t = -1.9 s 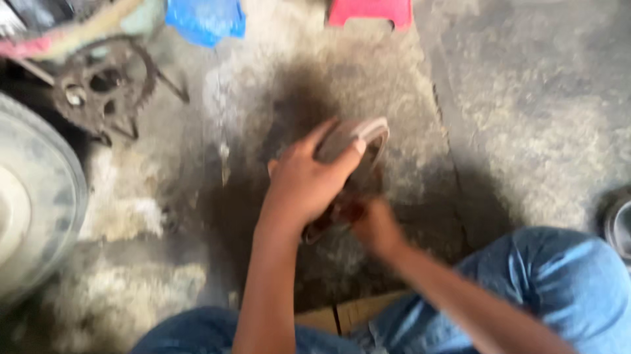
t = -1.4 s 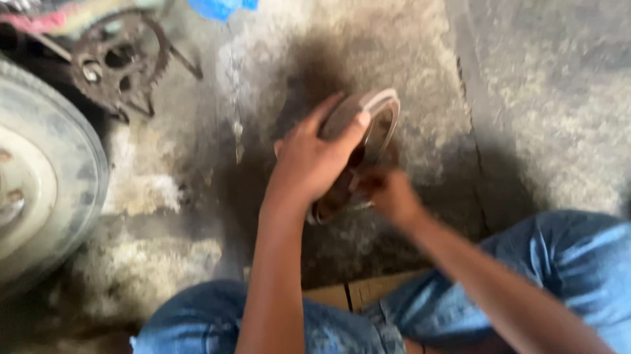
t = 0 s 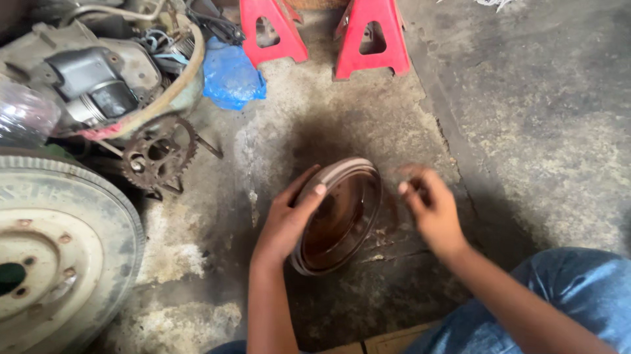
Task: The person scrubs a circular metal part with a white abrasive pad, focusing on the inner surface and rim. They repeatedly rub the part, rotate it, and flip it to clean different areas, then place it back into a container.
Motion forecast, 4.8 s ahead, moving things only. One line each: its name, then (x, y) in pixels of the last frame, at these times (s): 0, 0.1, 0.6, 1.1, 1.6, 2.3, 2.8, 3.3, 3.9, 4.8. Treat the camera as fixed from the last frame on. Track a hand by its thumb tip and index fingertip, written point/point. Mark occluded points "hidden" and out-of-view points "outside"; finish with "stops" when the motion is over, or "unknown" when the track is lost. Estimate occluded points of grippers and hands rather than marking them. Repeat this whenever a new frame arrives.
rusty metal brake drum: (333, 215) (331, 214) (344, 201) (348, 219) (352, 213) (362, 214) (360, 211) (363, 210) (360, 215) (344, 192)
small gray-white abrasive pad: (405, 178) (406, 172) (401, 179) (383, 184) (410, 218) hidden hidden hidden hidden (475, 137)
left hand: (323, 186)/(316, 165) (319, 185)/(313, 165) (307, 173)/(318, 156) (357, 191)/(347, 168) (358, 180)/(338, 164) (380, 191)/(355, 165) (375, 184)/(348, 162) (373, 183)/(346, 161) (370, 184)/(346, 163) (368, 194)/(327, 161)
right hand: (399, 190)/(396, 175) (406, 175)/(402, 171) (386, 186)/(384, 178) (383, 193)/(363, 164) (424, 224)/(411, 212) (367, 256)/(353, 245) (370, 246)/(363, 242) (370, 243)/(363, 236) (383, 245)/(377, 244) (473, 148)/(473, 132)

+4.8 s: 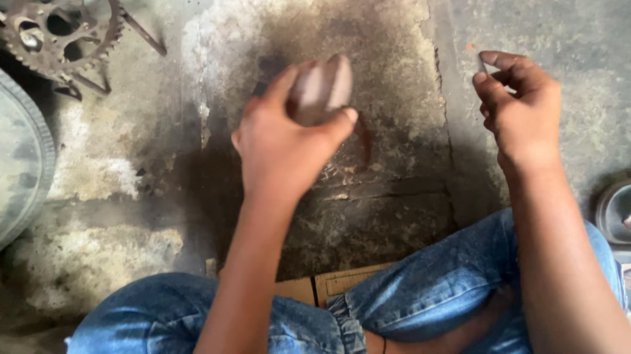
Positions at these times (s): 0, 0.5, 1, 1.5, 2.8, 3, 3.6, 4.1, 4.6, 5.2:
rusty metal brake drum: (317, 118) (344, 162) (282, 116) (281, 115) (294, 126) (319, 144) (325, 139) (338, 145) (333, 142) (335, 136)
small gray-white abrasive pad: (484, 66) (480, 66) (469, 74) (427, 86) (404, 85) (363, 124) (353, 151) (337, 193) (345, 177) (323, 147)
left hand: (347, 122)/(300, 74) (398, 204)/(400, 139) (305, 108)/(261, 62) (297, 107)/(257, 56) (299, 101)/(263, 66) (325, 114)/(300, 80) (323, 108)/(302, 78) (347, 121)/(326, 77) (330, 114)/(317, 81) (315, 91)/(313, 78)
right hand: (479, 80)/(483, 60) (474, 79)/(477, 61) (464, 83)/(467, 68) (426, 95)/(430, 80) (403, 103)/(405, 87) (376, 138)/(370, 118) (359, 157)/(353, 147) (344, 197)/(335, 189) (346, 188)/(337, 179) (337, 162)/(329, 142)

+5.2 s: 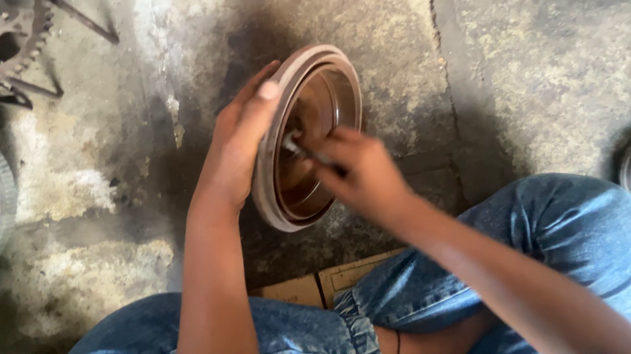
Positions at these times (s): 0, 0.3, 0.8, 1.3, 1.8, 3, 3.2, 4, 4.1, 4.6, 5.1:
rusty metal brake drum: (306, 138) (303, 137) (301, 137) (299, 136) (304, 145) (301, 145) (305, 148) (309, 149) (311, 146) (314, 147) (315, 150)
small gray-white abrasive pad: (296, 148) (296, 137) (295, 131) (288, 142) (359, 87) (343, 92) (331, 135) (313, 100) (301, 134) (315, 136) (337, 84)
left hand: (268, 89)/(272, 66) (261, 87)/(275, 67) (259, 87)/(277, 65) (254, 84)/(277, 67) (259, 88)/(263, 81) (270, 99)/(280, 72) (276, 98)/(288, 75) (274, 88)/(286, 74) (273, 87)/(289, 75) (280, 90)/(289, 73) (288, 89)/(294, 75)
right hand: (314, 163)/(302, 140) (304, 152)/(294, 128) (304, 164)/(286, 136) (300, 174)/(283, 150) (357, 100)/(355, 70) (343, 116)/(337, 86) (338, 155)/(329, 125) (316, 116)/(314, 116) (307, 137)/(309, 137) (319, 135)/(318, 136) (338, 89)/(337, 86)

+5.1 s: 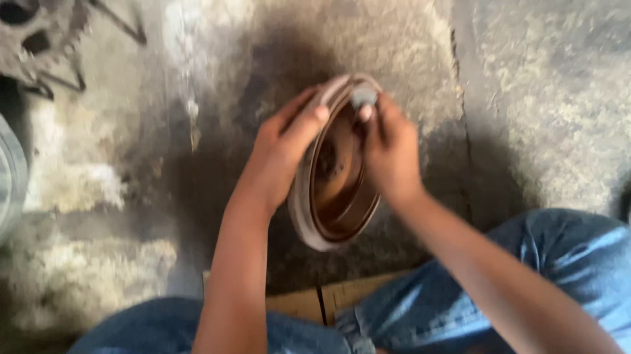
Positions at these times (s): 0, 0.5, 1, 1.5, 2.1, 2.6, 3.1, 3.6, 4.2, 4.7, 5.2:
rusty metal brake drum: (337, 161) (344, 158) (348, 162) (346, 167) (343, 162) (348, 161) (378, 178) (371, 177) (346, 190) (337, 178) (346, 178)
small gray-white abrasive pad: (363, 98) (373, 95) (355, 122) (357, 138) (357, 124) (369, 104) (370, 112) (334, 138) (328, 133) (307, 144) (310, 141)
left hand: (320, 101)/(321, 86) (328, 110)/(332, 92) (322, 109)/(330, 92) (327, 114)/(335, 98) (313, 109)/(323, 96) (282, 119)/(290, 118) (308, 145)/(304, 158) (318, 192)/(298, 163) (285, 168)/(277, 158) (270, 148)/(285, 108) (275, 178)/(277, 160)
right hand: (364, 104)/(362, 101) (370, 108)/(366, 110) (362, 129)/(358, 121) (364, 137)/(362, 139) (363, 131)/(369, 126) (377, 116)/(381, 100) (373, 130)/(384, 127) (353, 159)/(352, 149) (344, 148)/(348, 140) (314, 165)/(320, 154) (319, 152)/(325, 148)

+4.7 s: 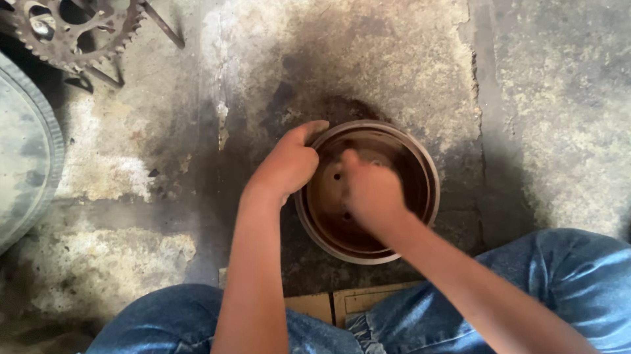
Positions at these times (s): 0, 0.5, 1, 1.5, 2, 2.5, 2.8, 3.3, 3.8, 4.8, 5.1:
rusty metal brake drum: (367, 192) (373, 192) (377, 188) (381, 190) (375, 182) (380, 180) (376, 179) (378, 180) (375, 173) (369, 176) (367, 176)
small gray-white abrasive pad: (338, 157) (341, 155) (335, 154) (334, 150) (331, 157) (350, 146) (366, 125) (380, 122) (387, 115) (377, 131) (367, 129)
left hand: (308, 159)/(323, 123) (308, 187)/(309, 170) (318, 142)/(321, 101) (324, 175)/(319, 139) (323, 168)/(313, 127) (326, 182)/(305, 187) (332, 197)/(301, 165) (323, 187)/(298, 160) (331, 195)/(299, 175) (314, 188)/(293, 168) (319, 193)/(286, 170)
right hand: (343, 177)/(349, 168) (349, 165)/(354, 162) (350, 176)/(351, 164) (350, 165)/(355, 160) (352, 176)/(354, 162) (351, 162)/(358, 153) (369, 145)/(376, 138) (383, 132)/(395, 137) (389, 129)/(398, 130) (379, 147)/(387, 145) (367, 145)/(376, 143)

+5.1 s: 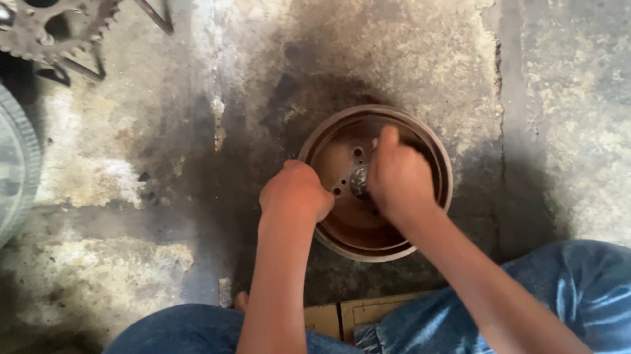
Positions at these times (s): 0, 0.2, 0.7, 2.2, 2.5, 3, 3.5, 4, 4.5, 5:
rusty metal brake drum: (375, 183) (377, 185) (387, 190) (406, 228) (407, 223) (407, 241) (398, 227) (416, 211) (412, 227) (417, 224)
small gray-white abrasive pad: (376, 131) (385, 123) (378, 128) (428, 156) (448, 172) (444, 187) (475, 191) (465, 162) (381, 160) (445, 145)
left hand: (322, 202)/(284, 174) (323, 203)/(287, 171) (327, 208)/(306, 173) (306, 226)/(298, 214) (363, 200)/(326, 145) (351, 234)/(323, 243) (339, 191)/(333, 159) (351, 185)/(336, 154) (328, 208)/(326, 207) (331, 208)/(324, 216)
right hand: (375, 148)/(386, 147) (383, 140)/(396, 140) (373, 141)/(388, 143) (437, 189)/(445, 170) (461, 203)/(466, 184) (463, 211)/(465, 183) (475, 200)/(495, 198) (476, 185)/(495, 155) (393, 186)/(401, 190) (426, 154)/(426, 161)

